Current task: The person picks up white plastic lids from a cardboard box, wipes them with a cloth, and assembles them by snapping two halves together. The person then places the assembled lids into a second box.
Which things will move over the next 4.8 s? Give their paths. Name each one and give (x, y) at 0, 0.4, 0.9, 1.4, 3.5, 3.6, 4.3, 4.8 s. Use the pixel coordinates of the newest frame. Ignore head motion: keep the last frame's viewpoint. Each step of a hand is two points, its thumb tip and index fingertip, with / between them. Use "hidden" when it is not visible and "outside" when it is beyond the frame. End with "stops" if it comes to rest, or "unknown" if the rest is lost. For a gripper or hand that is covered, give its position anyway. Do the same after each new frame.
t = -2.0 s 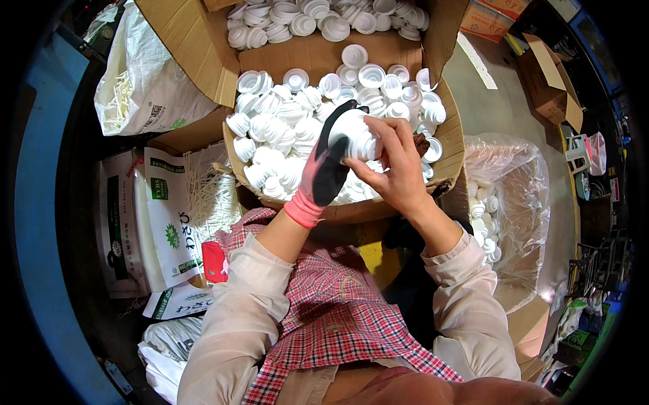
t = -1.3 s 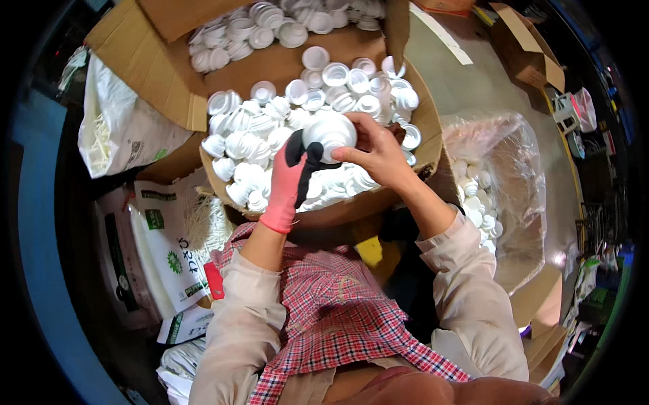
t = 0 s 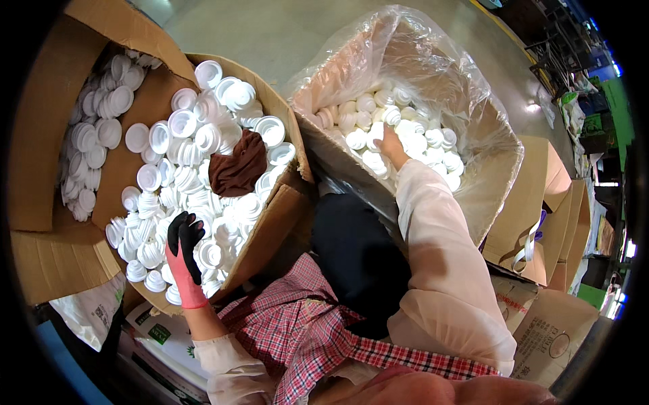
brown cloth: (238, 165) (238, 165) (238, 165) (238, 165) (225, 175) (240, 168) (190, 285) (181, 268)
shallow off-white plastic lid base: hidden hidden hidden hidden (110, 330) (111, 333) (136, 291) (146, 294)
left hand: (179, 226)/(184, 214) (141, 254)/(141, 238) (157, 362)/(157, 355) (181, 338)/(183, 335) (137, 297)/(124, 270) (139, 289)/(133, 256) (186, 243)/(167, 235) (181, 241)/(165, 221)
right hand: (375, 140)/(384, 123) (376, 114)/(374, 109) (235, 277)/(220, 273) (222, 254)/(225, 250) (234, 176)/(222, 166) (246, 163)/(239, 154) (205, 256)/(183, 263) (190, 235)/(163, 231)

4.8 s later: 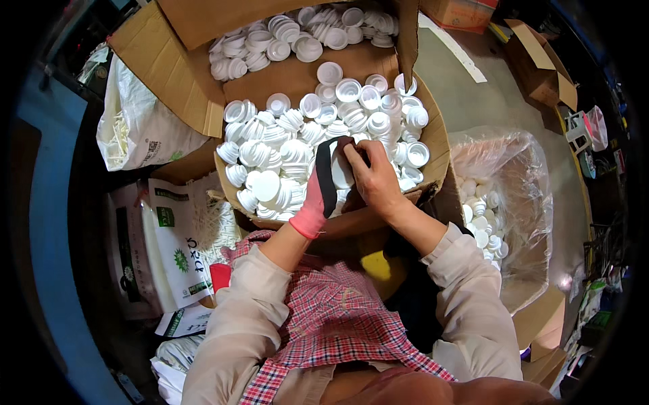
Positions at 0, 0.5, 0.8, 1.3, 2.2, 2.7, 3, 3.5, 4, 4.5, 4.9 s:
brown cloth: (352, 177) (352, 192) (354, 187) (354, 184) (334, 197) (336, 188) (343, 164) (333, 164) (336, 186) (320, 197) (320, 197)
shallow off-white plastic lid base: (341, 164) (320, 173) (318, 183) (318, 183) (318, 183) (318, 183) hidden hidden hidden hidden hidden
shallow off-white plastic lid base: (266, 186) (266, 186) (270, 199) (284, 166) (338, 151) (308, 141) (316, 154) (326, 167) (291, 143) (284, 153) (309, 162)
ridged white plastic lid top: hidden hidden hidden hidden hidden hidden hidden hidden hidden (401, 143) (356, 151)
left hand: (346, 163)/(344, 142) (329, 167)/(318, 148) (283, 185)/(267, 167) (294, 167)/(277, 152) (330, 162)/(326, 139) (305, 143)/(311, 137) (318, 159)/(322, 145) (327, 158)/(333, 146) (293, 145)/(294, 125) (277, 141)/(310, 130) (338, 175)/(316, 140)
right hand: (354, 166)/(345, 146) (358, 176)/(358, 170) (355, 173)/(351, 163) (350, 173)/(344, 159) (337, 179)/(324, 162) (348, 169)/(341, 156) (342, 172)/(335, 156) (335, 166)/(328, 141) (332, 164)/(334, 152) (404, 140)/(402, 134) (365, 138)/(351, 129)

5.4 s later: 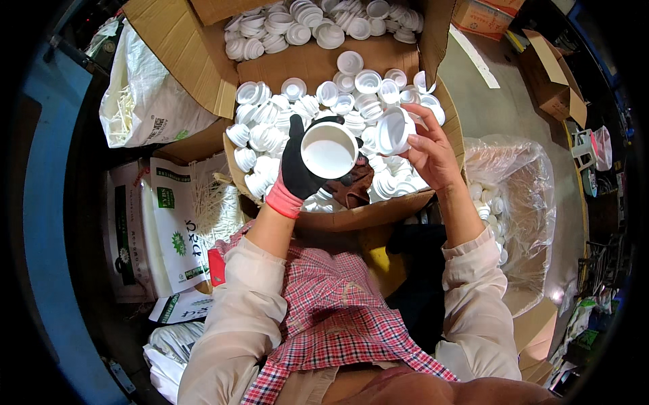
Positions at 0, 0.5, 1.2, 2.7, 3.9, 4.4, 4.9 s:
shallow off-white plastic lid base: (329, 151) (337, 153) (338, 155) (351, 140) (351, 155) (503, 176) hidden
ridged white plastic lid top: (394, 131) (358, 149) (344, 153) (352, 136) (355, 152) (504, 175) hidden
left hand: (293, 120)/(338, 120) (353, 160)/(345, 125) (357, 173)/(346, 130) (336, 138)/(340, 139) (352, 143)/(361, 144) (339, 146)/(346, 139) (329, 143)/(330, 140)
right hand: (409, 138)/(404, 104) (361, 170)/(362, 130) (356, 175)/(346, 140) (371, 146)/(365, 124) (370, 145)/(363, 139) (501, 180)/(512, 163) (477, 248)/(486, 245)

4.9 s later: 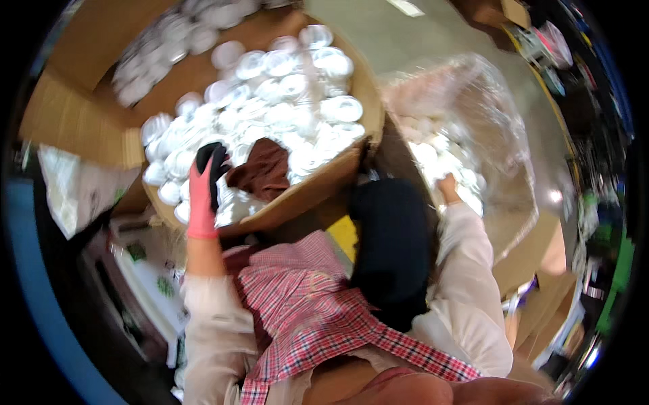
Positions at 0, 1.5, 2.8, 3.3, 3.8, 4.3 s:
shallow off-white plastic lid base: hidden (177, 151) (196, 166) (172, 165) (179, 171) (191, 173)
ridged white plastic lid top: hidden (300, 121) (222, 185) (215, 180) (221, 142) (196, 176)
left hand: (216, 152)/(220, 145) (147, 164)/(184, 126) (199, 172)/(167, 147) (136, 171)/(157, 132) (139, 170)/(171, 132) (166, 169)/(191, 137)
right hand: (435, 178)/(444, 171) (304, 126)/(290, 109) (250, 194)/(200, 171) (234, 196)/(200, 146) (242, 161)/(224, 109) (220, 196)/(188, 163)

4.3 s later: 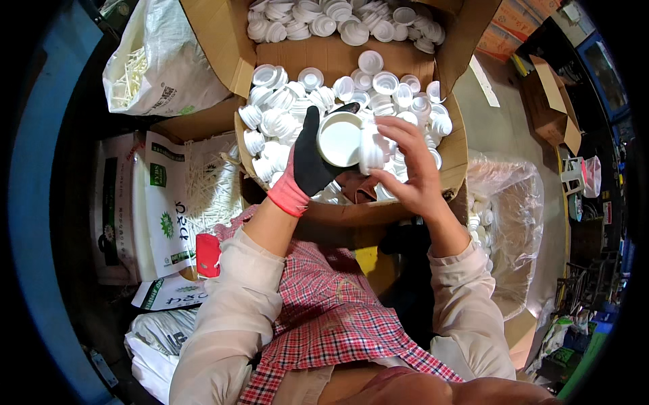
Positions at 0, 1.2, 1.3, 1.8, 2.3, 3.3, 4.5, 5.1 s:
shallow off-white plastic lid base: (342, 140) (363, 152) (366, 148) (369, 143) (367, 146) (497, 194) hidden hidden
ridged white plastic lid top: (372, 146) (367, 149) (369, 146) (370, 139) (369, 140) (497, 192) hidden hidden
left hand: (330, 121)/(352, 113) (371, 164)/(369, 127) (362, 163)/(364, 134) (363, 143)/(365, 133) (335, 123)/(357, 135) (366, 147)/(372, 141) (329, 119)/(338, 116) (347, 126)/(351, 125)
right hand: (374, 174)/(379, 132) (375, 171)/(378, 128) (378, 166)/(382, 129) (401, 137)/(389, 122) (393, 142)/(385, 136) (488, 204)/(503, 187) (398, 186)/(396, 177) (363, 180)/(357, 175)

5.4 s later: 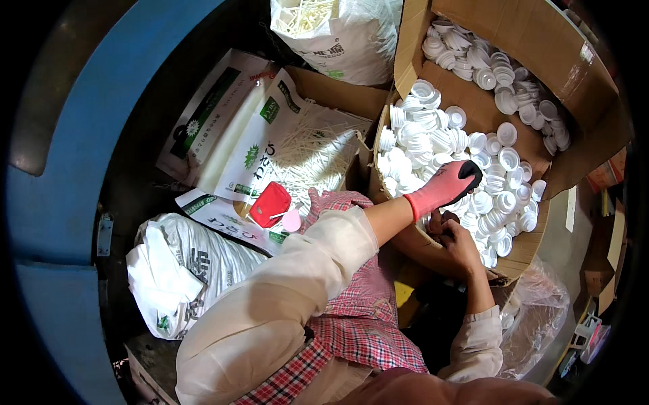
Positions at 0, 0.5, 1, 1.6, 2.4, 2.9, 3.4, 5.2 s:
brown cloth: (442, 224) (441, 222) (441, 224) (441, 220) (445, 225) (441, 221) (476, 215) (477, 203)
shallow off-white plastic lid base: hidden hidden (303, 96) hidden hidden (408, 152) (477, 199) (463, 189)
left hand: (473, 177)/(474, 176) (474, 174)/(476, 172) (481, 177)/(479, 171) (342, 89)/(338, 85) (365, 138)/(361, 125) (400, 163)/(412, 124) (475, 175)/(485, 194) (462, 160)/(479, 180)
right hand: (445, 240)/(444, 232) (442, 233)/(445, 222) (442, 232)/(445, 222) (445, 231)/(447, 222) (444, 243)/(445, 228) (440, 237)/(444, 224) (470, 217)/(479, 201) (466, 222)/(475, 210)

